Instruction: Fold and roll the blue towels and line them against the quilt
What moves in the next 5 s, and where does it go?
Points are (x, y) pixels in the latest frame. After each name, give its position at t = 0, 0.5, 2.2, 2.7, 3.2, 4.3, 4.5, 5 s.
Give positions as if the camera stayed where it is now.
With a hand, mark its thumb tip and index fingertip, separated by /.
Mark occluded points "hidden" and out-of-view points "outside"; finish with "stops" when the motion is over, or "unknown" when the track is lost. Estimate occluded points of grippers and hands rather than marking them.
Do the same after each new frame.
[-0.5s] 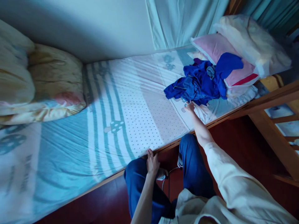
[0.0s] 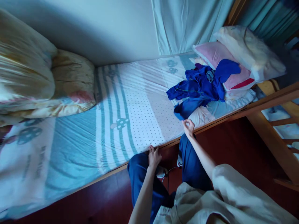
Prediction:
blue towel: (188, 107) (189, 146) outside (41, 209) (94, 210) (121, 119) (130, 126) (134, 125)
left hand: (158, 153)/(157, 147) (166, 175)/(174, 166) unknown
right hand: (183, 120)/(183, 121) (171, 180)/(171, 176) (170, 177)/(169, 177) (207, 126)/(205, 122) (222, 117)/(220, 114) (181, 102)/(179, 102) (178, 116)/(176, 117) (180, 120)/(179, 122)

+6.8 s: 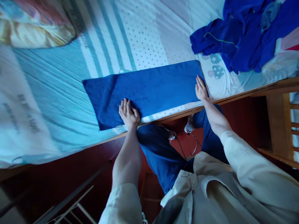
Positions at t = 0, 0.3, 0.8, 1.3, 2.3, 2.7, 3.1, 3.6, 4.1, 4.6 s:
left hand: (134, 108)/(129, 99) (134, 108)/(129, 98) (135, 107)/(130, 97) (112, 113)/(103, 104) (110, 87)/(100, 79) (99, 84)/(97, 79) (81, 81)/(79, 75) (107, 89)/(95, 81) (140, 100)/(135, 90) (140, 101)/(135, 90)
right hand: (196, 83)/(195, 76) (203, 81)/(205, 75) (158, 98)/(158, 87) (160, 97)/(159, 86) (161, 97)/(159, 87) (162, 97)/(160, 87) (161, 97)/(159, 87) (161, 98)/(159, 87) (160, 98)/(158, 87) (180, 76)/(180, 65)

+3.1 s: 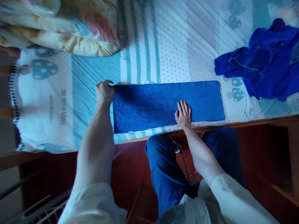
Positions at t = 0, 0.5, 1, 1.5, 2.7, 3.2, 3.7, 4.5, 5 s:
blue towel: (167, 105) (163, 105) (163, 105) (163, 105) (163, 105) (163, 105) (163, 105) (161, 106) (194, 139)
left hand: (113, 87)/(112, 82) (132, 98)/(124, 89) (157, 111)/(155, 101) (157, 112)/(154, 101) (138, 124)/(122, 122) (175, 128)/(174, 123) (172, 121)/(172, 124) (176, 125)/(178, 132) (168, 162)/(168, 157)
right hand: (177, 111)/(177, 101) (176, 111)/(177, 101) (176, 111)/(176, 101) (198, 93)/(200, 84) (211, 112)/(215, 105) (183, 98)/(181, 95) (167, 86)/(165, 81) (165, 82)/(167, 81) (207, 98)/(211, 96)

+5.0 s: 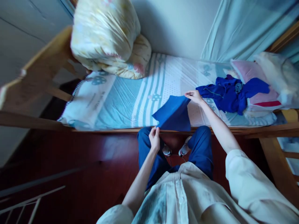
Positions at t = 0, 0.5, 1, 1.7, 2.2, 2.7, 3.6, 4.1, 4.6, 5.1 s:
blue towel: (175, 114) (191, 102) (202, 96) (190, 128) (183, 88) (176, 110) (176, 112) stops
left hand: (159, 126)/(159, 129) (156, 57)/(146, 68) (172, 55)/(150, 40) (163, 105)/(159, 101) (157, 75)/(156, 72) (161, 122)/(161, 120) (163, 118)/(162, 118) (164, 103)/(163, 105) (161, 97)/(161, 98) (161, 97)/(161, 97)
right hand: (182, 95)/(185, 95) (227, 76)/(226, 70) (247, 70)/(242, 67) (218, 111)/(218, 108) (206, 87)/(203, 85) (189, 125)/(187, 125) (187, 118)/(187, 119) (184, 107)/(185, 108) (185, 100)/(185, 100) (186, 99)/(186, 99)

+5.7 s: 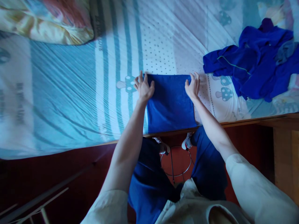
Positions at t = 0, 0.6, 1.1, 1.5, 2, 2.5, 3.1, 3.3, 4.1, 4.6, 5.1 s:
blue towel: (170, 103) (170, 103) (170, 103) (170, 103) (172, 106) (172, 106) (173, 110) (173, 108) (170, 101) stops
left hand: (155, 82)/(148, 72) (165, 92)/(159, 81) (170, 119)/(166, 109) (160, 129)/(153, 121) (154, 132)/(150, 125) (154, 132)/(154, 126) (153, 136)/(153, 130) (153, 130)/(153, 127) (148, 116)/(148, 115) stops
right hand: (184, 79)/(186, 72) (176, 88)/(179, 78) (174, 111)/(177, 100) (189, 126)/(192, 115) (195, 126)/(193, 121) (195, 126)/(191, 123) (193, 130)/(193, 125) (193, 125)/(193, 122) (193, 111)/(193, 110) stops

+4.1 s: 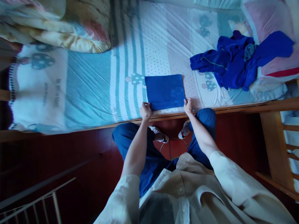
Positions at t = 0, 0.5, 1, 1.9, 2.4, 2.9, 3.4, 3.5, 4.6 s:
left hand: (148, 103)/(148, 103) (148, 104)/(149, 105) (148, 104)/(148, 105) (152, 112)/(152, 106) (154, 111)/(155, 102) (149, 104)/(152, 102) (148, 101)/(149, 100) (148, 102)/(149, 100) (154, 102)/(156, 99)
right hand: (184, 99)/(185, 99) (184, 100)/(185, 100) (185, 99)/(185, 100) (182, 105)/(178, 100) (180, 106)/(176, 100) (183, 100)/(179, 97) (182, 95)/(182, 95) (182, 96)/(182, 95) (179, 98)/(176, 98)

